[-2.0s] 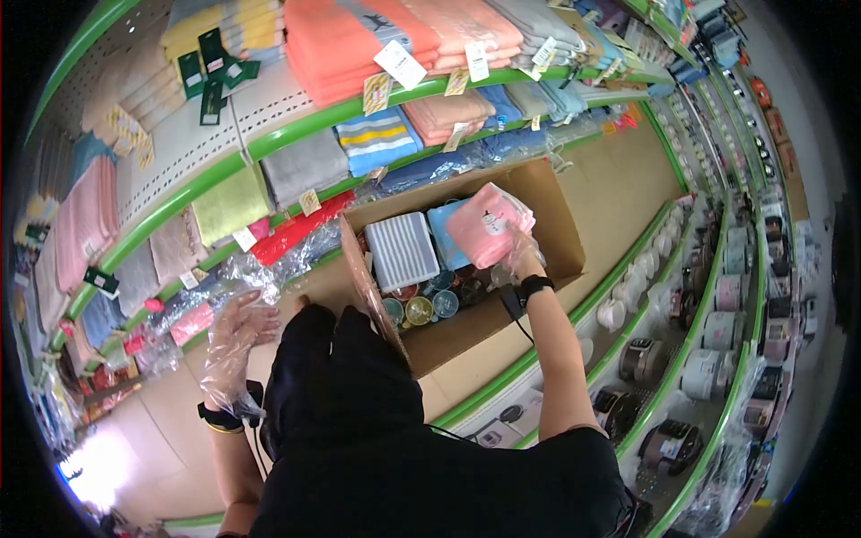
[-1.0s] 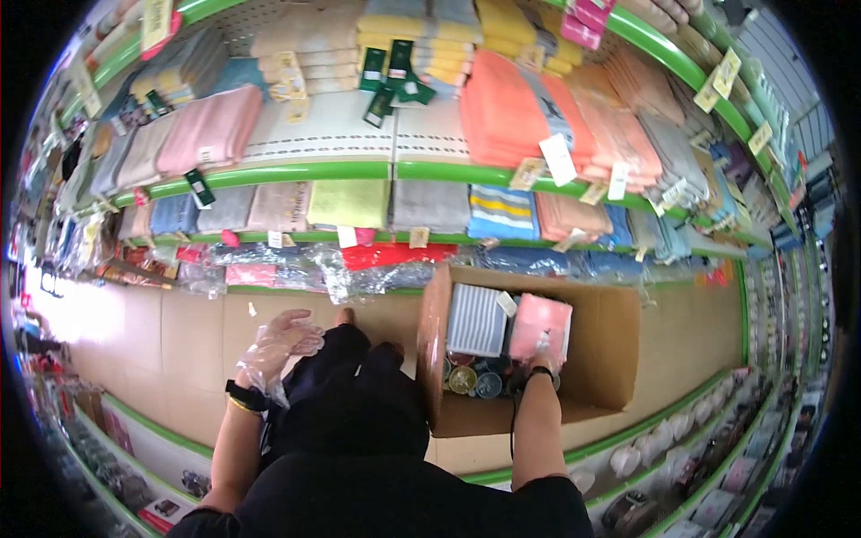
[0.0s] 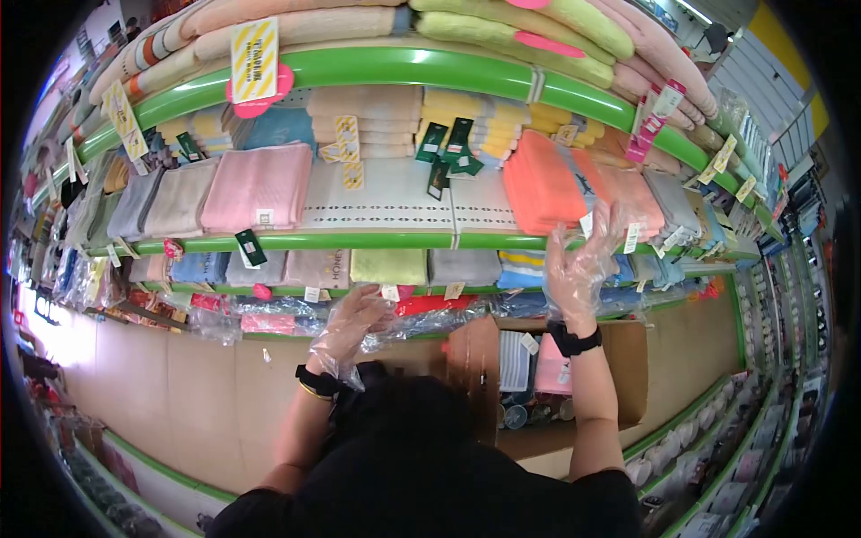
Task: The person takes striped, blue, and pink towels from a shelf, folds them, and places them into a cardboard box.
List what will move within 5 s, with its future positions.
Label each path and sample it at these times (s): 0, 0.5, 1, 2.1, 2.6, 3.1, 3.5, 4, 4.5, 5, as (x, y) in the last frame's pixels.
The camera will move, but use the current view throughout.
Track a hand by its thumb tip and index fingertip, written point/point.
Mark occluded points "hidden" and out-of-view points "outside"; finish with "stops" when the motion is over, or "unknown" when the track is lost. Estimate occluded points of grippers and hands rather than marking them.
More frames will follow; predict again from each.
beige snowman towel: (363, 102) (347, 105) (355, 115) (371, 330) (357, 323) (367, 344) (369, 342) (379, 342) (383, 345) (375, 346)
left hand: (382, 303)/(380, 290) (335, 285)/(338, 270) (312, 291)/(317, 275) (354, 346)/(342, 301) (307, 341)/(301, 293) (305, 365)/(315, 303) (301, 351)/(318, 306) (307, 329)/(323, 280) (328, 336)/(319, 311) (334, 352)/(332, 344)
right hand: (561, 230)/(603, 204) (369, 110)/(368, 93) (371, 95)/(368, 85) (413, 324)/(440, 245) (407, 301)/(419, 277) (425, 308)/(425, 291) (420, 327)/(422, 301) (427, 305)/(437, 288) (425, 290)/(439, 287) (428, 313)/(444, 291)

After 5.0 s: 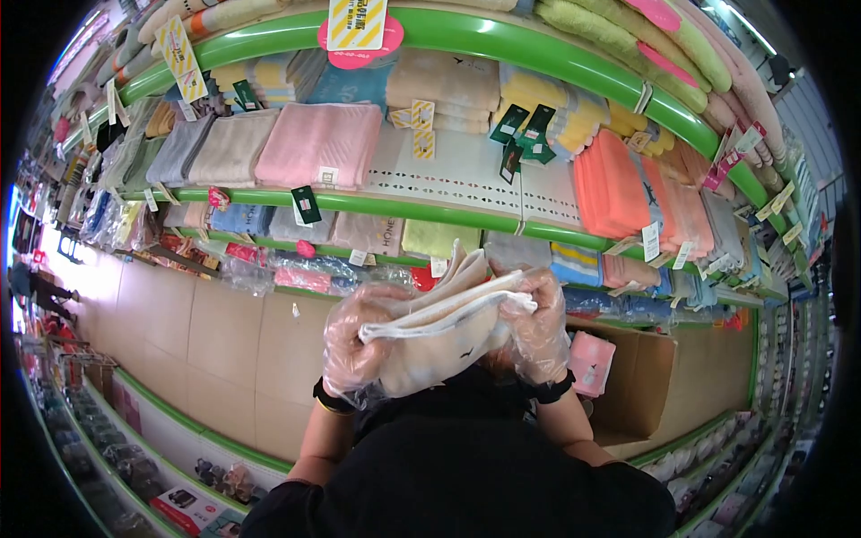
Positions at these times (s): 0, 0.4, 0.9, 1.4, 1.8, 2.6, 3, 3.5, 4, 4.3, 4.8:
beige snowman towel: (439, 327) (462, 327) (427, 320) (437, 308) (426, 295) (417, 87) (447, 88) (452, 102) (435, 93) (440, 81) (429, 80)
left hand: (398, 330)/(397, 322) (417, 384)/(417, 372) (349, 272)/(344, 239) (405, 294)/(378, 247) (362, 260)/(344, 228) (364, 45)/(370, 37) (391, 51)/(392, 52) (375, 71)/(376, 73) (373, 61)/(375, 66) (369, 63)/(375, 69) (402, 68)/(403, 67)
right hand: (498, 302)/(516, 281) (479, 318)/(507, 257) (484, 293)/(477, 271) (493, 282)/(480, 269) (468, 307)/(475, 254) (473, 104)/(478, 77) (468, 90)/(476, 72) (456, 87)/(464, 70) (442, 87)/(450, 71) (442, 82)/(446, 68) (481, 91)/(484, 75)

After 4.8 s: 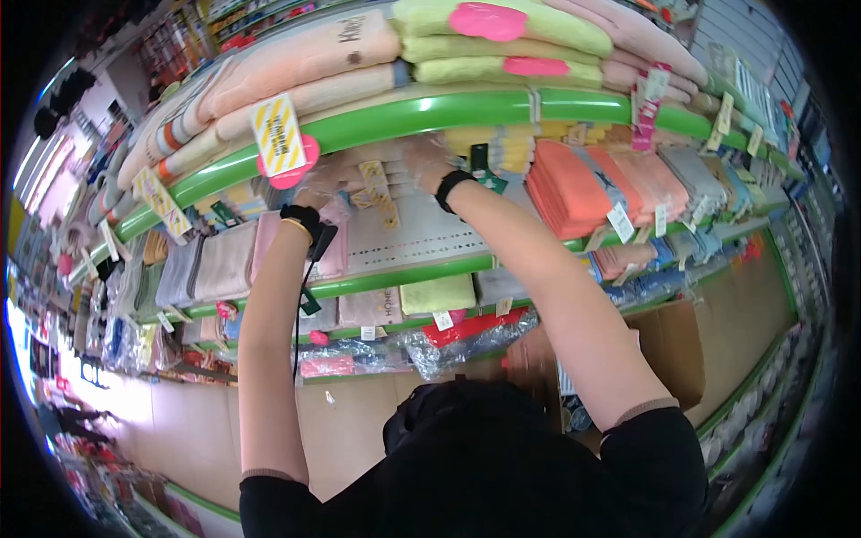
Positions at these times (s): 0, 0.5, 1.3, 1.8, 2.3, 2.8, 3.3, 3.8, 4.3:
beige snowman towel: (373, 157) (386, 143) stops
left hand: (346, 155)/(347, 153) (358, 187)/(331, 163) (455, 263)/(439, 235) stops
right hand: (420, 150)/(419, 135) (443, 172)/(454, 146) (518, 140)/(500, 114) (499, 153)/(497, 132) (515, 146)/(503, 137) (519, 148)/(479, 106) (512, 151)/(498, 109) (465, 202)/(500, 176) (465, 197)/(466, 193)

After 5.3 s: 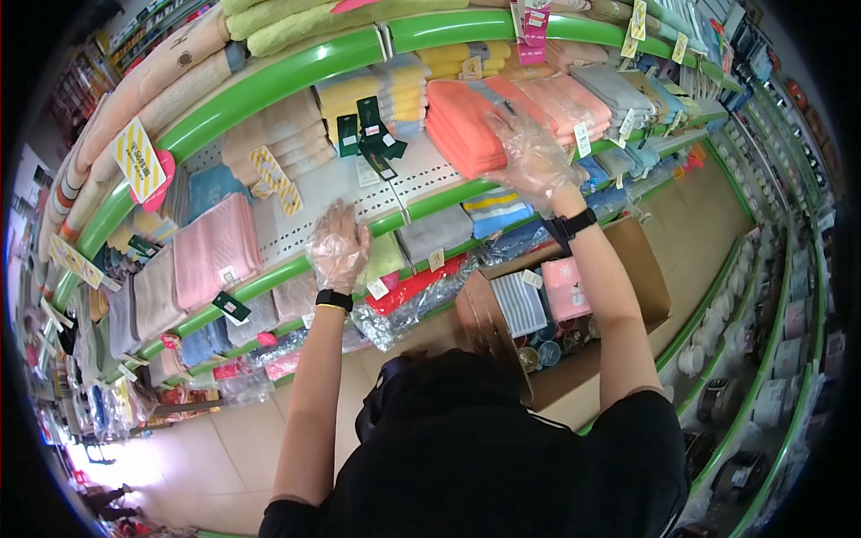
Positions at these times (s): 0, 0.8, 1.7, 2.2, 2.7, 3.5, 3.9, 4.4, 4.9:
blue and white striped towel: (519, 303) (519, 303) (519, 303) (519, 303) (519, 303) (522, 300) (519, 300) (513, 302) (540, 306)
left hand: (362, 227)/(348, 207) (359, 225)/(349, 205) (358, 224)/(352, 208) (354, 273)/(353, 251) (328, 323)/(336, 320) (377, 311)/(385, 314) (385, 314)/(392, 316) (389, 313)/(395, 317) (415, 306)/(423, 306)
right hand: (495, 152)/(498, 111) (499, 137)/(493, 110) (499, 159)/(490, 119) (548, 340)/(546, 331) (512, 311)/(502, 325) (525, 317)/(521, 327) (526, 321)/(527, 319) (515, 310)/(510, 317) (544, 314)/(545, 315)

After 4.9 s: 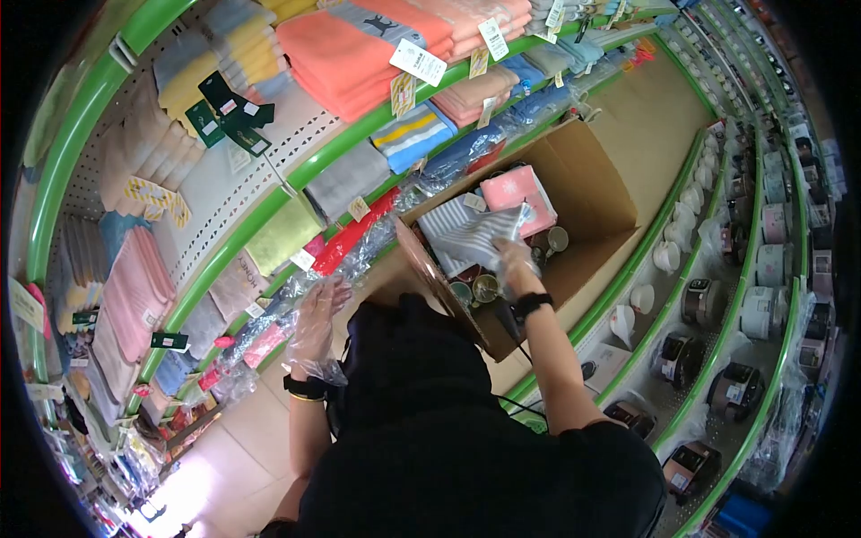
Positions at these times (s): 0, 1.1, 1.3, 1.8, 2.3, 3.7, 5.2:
blue and white striped towel: (482, 238) (332, 339) (260, 335) (192, 237) (187, 229) (208, 200) (189, 217)
left hand: (328, 285)/(340, 280) (311, 349)/(297, 316) (234, 336)/(214, 309) (149, 249)/(136, 236) (130, 234)/(128, 245) (176, 202)/(171, 199) (196, 291)/(174, 273)
right hand: (491, 242)/(494, 242) (369, 329)/(350, 274) (276, 304)/(259, 265) (189, 191)/(199, 157) (199, 175)/(194, 153) (198, 175)/(206, 144) (234, 231)/(213, 212)

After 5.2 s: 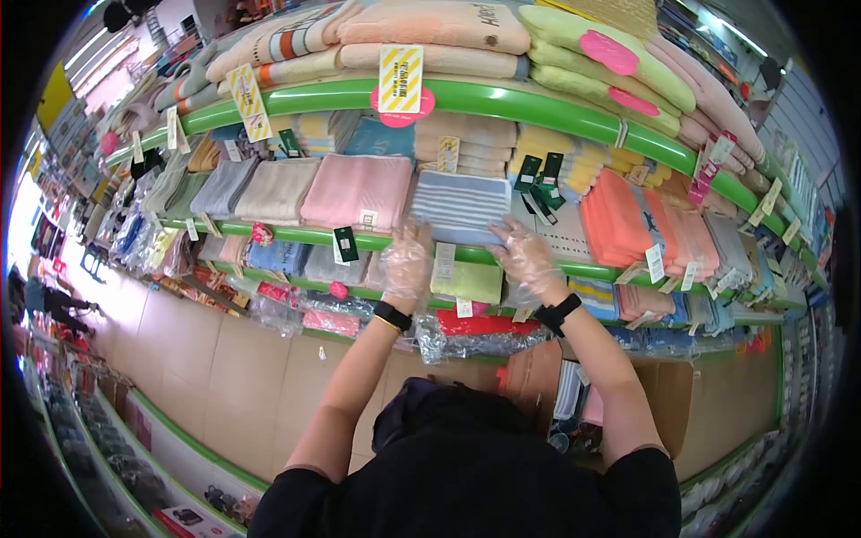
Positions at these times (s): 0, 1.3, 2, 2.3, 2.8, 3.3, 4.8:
blue and white striped towel: (569, 390) (569, 390) (557, 385) (553, 386) (562, 382) (573, 383) (471, 328)
left hand: (422, 248)/(423, 221) (437, 335)/(433, 311) (424, 365)/(417, 341) (433, 366)/(430, 342) (436, 365)/(434, 339) (473, 351)/(474, 338) (437, 329)/(435, 308)
right hand: (495, 251)/(492, 226) (583, 406)/(576, 408) (532, 418)/(534, 408) (533, 421)/(537, 406) (559, 395)/(547, 397) (568, 405)/(573, 400) (502, 353)/(513, 304)

